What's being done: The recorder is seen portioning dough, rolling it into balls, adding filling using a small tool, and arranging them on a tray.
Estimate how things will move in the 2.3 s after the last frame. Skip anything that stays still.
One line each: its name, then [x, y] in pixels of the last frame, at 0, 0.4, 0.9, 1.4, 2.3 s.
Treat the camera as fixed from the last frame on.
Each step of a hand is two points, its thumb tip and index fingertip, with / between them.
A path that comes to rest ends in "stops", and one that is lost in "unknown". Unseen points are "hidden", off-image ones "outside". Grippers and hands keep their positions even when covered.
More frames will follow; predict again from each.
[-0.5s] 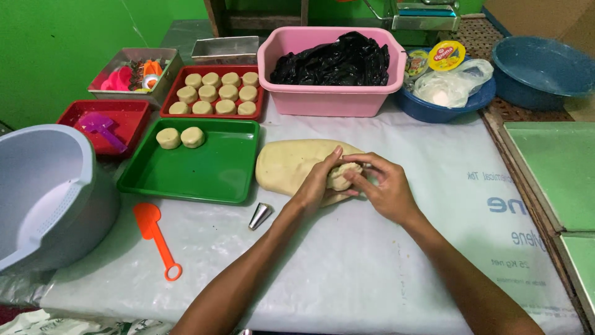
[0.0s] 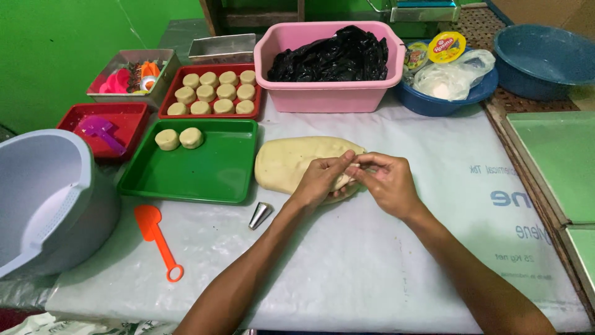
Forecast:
small piece of dough: [342, 178] [344, 174] [323, 173] [326, 178] [340, 170]
left hand: [355, 154]/[355, 175] [349, 150]/[351, 171] [333, 157]/[333, 152] [342, 150]/[333, 180] [319, 141]/[348, 153]
right hand: [348, 172]/[347, 162] [360, 160]/[355, 150] [363, 161]/[358, 149] [357, 172]/[354, 164] [343, 180]/[345, 152]

